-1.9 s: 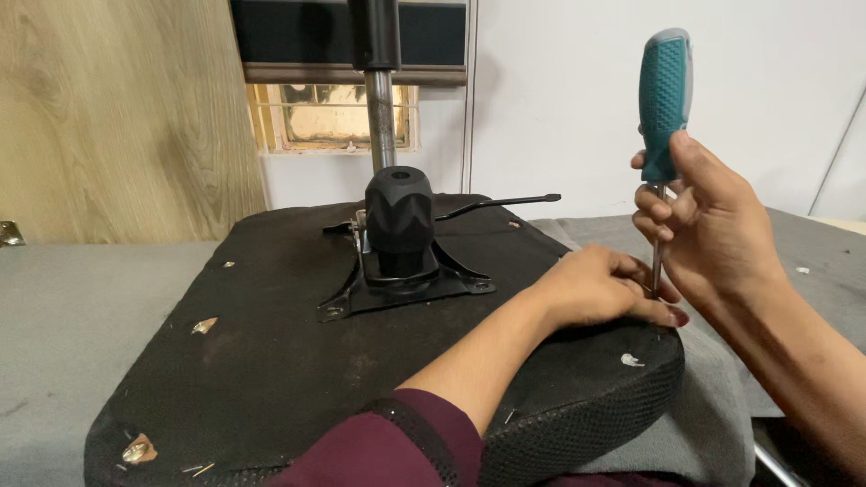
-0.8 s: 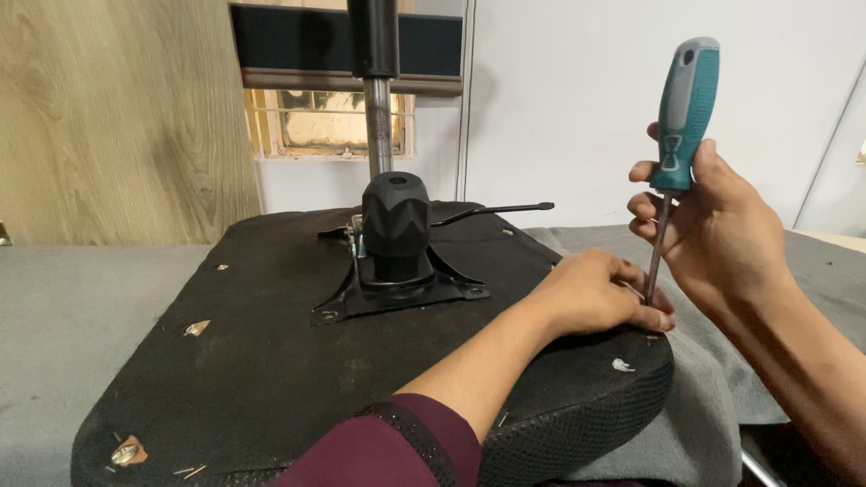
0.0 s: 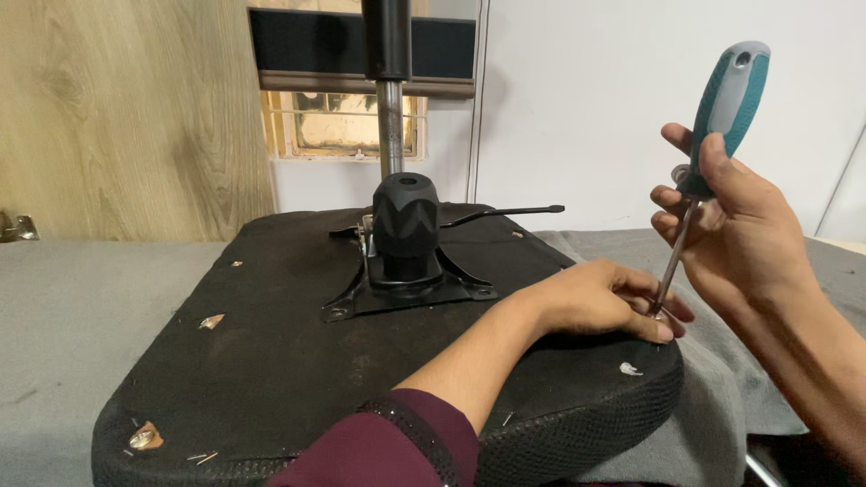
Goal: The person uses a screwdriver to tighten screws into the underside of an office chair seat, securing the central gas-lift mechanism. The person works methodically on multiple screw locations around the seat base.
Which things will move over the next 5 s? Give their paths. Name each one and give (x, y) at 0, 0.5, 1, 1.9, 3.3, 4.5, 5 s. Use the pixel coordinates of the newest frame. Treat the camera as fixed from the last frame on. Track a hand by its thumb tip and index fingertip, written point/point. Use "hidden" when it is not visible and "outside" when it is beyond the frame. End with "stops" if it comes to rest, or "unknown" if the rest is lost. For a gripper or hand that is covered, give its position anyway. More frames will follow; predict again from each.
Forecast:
teal and grey screwdriver: (704, 173) (710, 161) (770, 169) (659, 245) (676, 211) (673, 219) (676, 220)
small metal screw: (654, 317) (631, 303) (611, 291) (610, 254) hidden hidden hidden
left hand: (681, 341)/(686, 321) (665, 329)/(630, 309) (615, 276)/(609, 271) (606, 265)/(592, 255) (660, 336)/(669, 318) (669, 326)/(657, 309) (671, 334)/(647, 313)
right hand: (721, 139)/(672, 145) (744, 133)/(673, 132) (767, 137)/(753, 143) (633, 276)/(632, 272) (694, 203)/(667, 191) (706, 221)/(655, 217) (713, 222)/(657, 219)

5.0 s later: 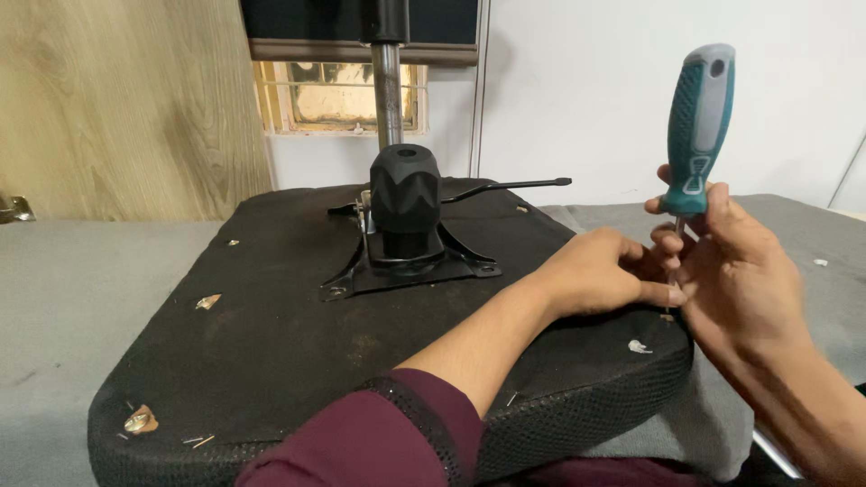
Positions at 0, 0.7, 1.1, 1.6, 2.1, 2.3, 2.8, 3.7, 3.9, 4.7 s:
teal and grey screwdriver: (690, 184) (709, 177) (712, 155) (680, 170) (681, 175) (682, 173) (700, 171) (696, 180) (706, 171) (696, 180)
left hand: (679, 305)/(654, 284) (684, 264)/(673, 251) (687, 257)/(679, 235) (670, 235)/(676, 232) (683, 241)/(683, 242) (677, 243)/(681, 237) (680, 241)/(685, 243) (698, 232)/(695, 242) (688, 237)/(689, 245) (690, 229)/(697, 239)
right hand: (730, 185)/(669, 184) (733, 160)/(676, 169) (715, 162)/(692, 166) (710, 154)/(661, 159) (716, 170)/(667, 174) (715, 168)/(692, 169) (698, 182)/(695, 169) (740, 180)/(695, 165) (691, 183)/(690, 170) (733, 176)/(688, 175)

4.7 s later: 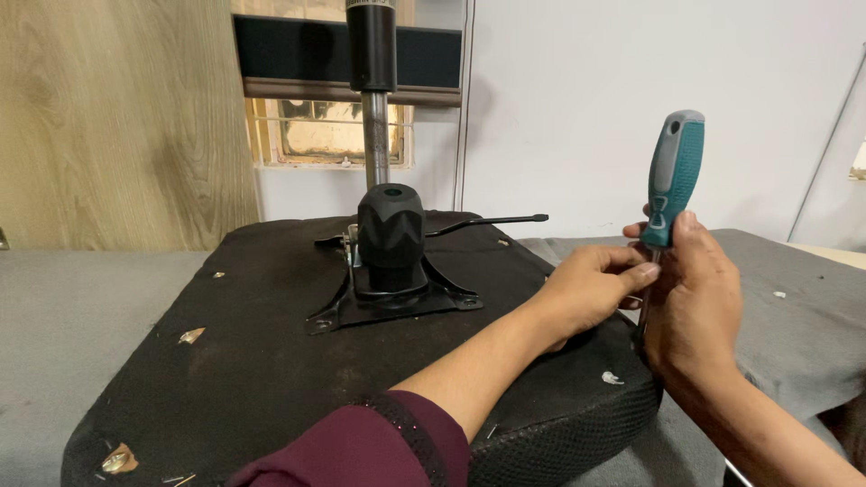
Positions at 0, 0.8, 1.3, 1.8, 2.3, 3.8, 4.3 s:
right hand: (692, 222)/(653, 219) (671, 223)/(664, 216) (687, 223)/(653, 215) (696, 218)/(651, 218) stops

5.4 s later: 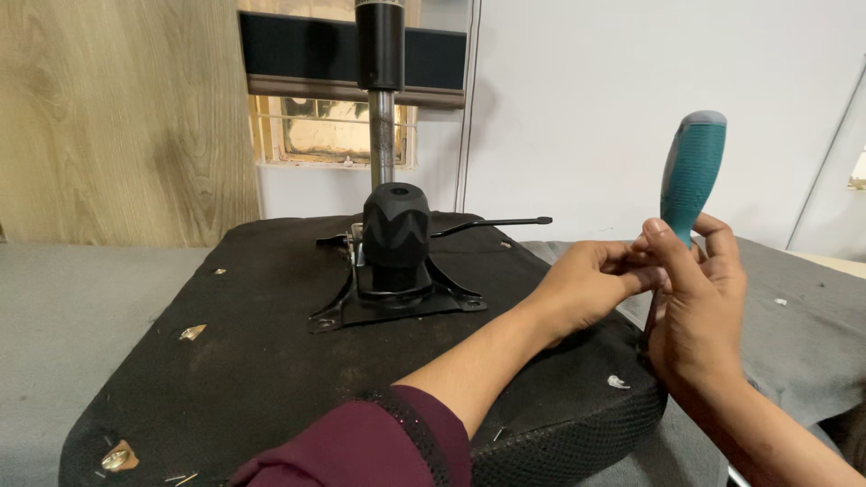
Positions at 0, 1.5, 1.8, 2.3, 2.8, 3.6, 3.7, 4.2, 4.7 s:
teal and grey screwdriver: (675, 222) (655, 220) (669, 224) (662, 222) (660, 224) (663, 229) (673, 219) (666, 226) (672, 227)
left hand: (660, 273)/(667, 266) (651, 275)/(652, 288) (660, 285)/(647, 290) (664, 279)/(656, 281) (657, 286)/(652, 278) (653, 300)/(650, 291) (655, 301)/(656, 291) (657, 298)/(653, 286) (664, 294)/(665, 292)
right hand: (663, 229)/(669, 215) (660, 228)/(648, 211) (692, 233)/(672, 211) (690, 228)/(646, 217) (686, 227)/(657, 226) (693, 228)/(660, 215) (667, 236)/(660, 219) (696, 233)/(671, 218) (709, 236)/(659, 223)

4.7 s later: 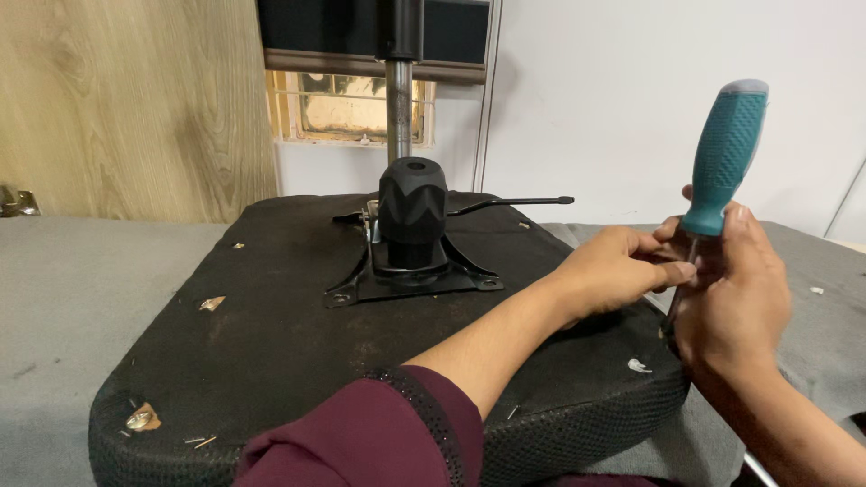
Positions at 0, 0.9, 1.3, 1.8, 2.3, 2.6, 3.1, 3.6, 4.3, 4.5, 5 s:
teal and grey screwdriver: (706, 206) (709, 208) (707, 202) (706, 204) (704, 206) (731, 202) (722, 200) (697, 204) (698, 202) (689, 207) (713, 209)
left hand: (693, 277)/(693, 276) (687, 268)/(691, 267) (685, 270)/(690, 260) (693, 275)/(702, 270) (685, 270)/(689, 265) (693, 277)/(694, 266) (687, 275)/(685, 267) (694, 263)/(694, 261) (695, 259)/(705, 262) (699, 269)/(688, 266) (687, 276)/(687, 262)
right hand: (749, 215)/(693, 201) (741, 206)/(686, 199) (719, 204)/(690, 197) (728, 207)/(692, 198) (734, 208)/(695, 206) (724, 204)/(712, 200) (721, 216)/(715, 204) (726, 205)/(689, 195) (721, 208)/(712, 192) (726, 213)/(678, 213) (734, 214)/(693, 204)

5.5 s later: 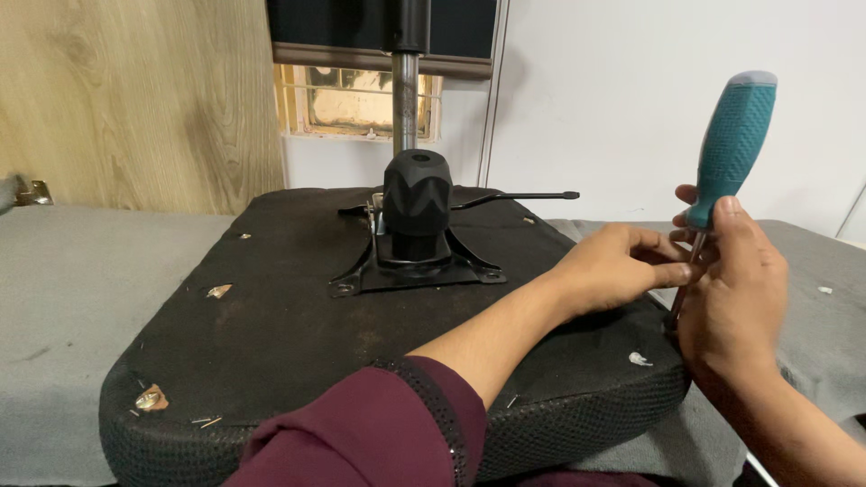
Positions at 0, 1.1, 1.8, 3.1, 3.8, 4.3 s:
teal and grey screwdriver: (708, 200) (678, 169) (404, 129) (55, 217) (7, 217) outside
left hand: (690, 276)/(686, 271) (669, 252)/(657, 239) (275, 204)/(268, 202) (31, 370)/(87, 342) (46, 360)/(76, 347) (44, 363)/(45, 355)
right hand: (731, 205)/(697, 200) (700, 163)/(669, 154) (413, 123)/(404, 91) (71, 213)/(47, 190) (12, 202)/outside outside

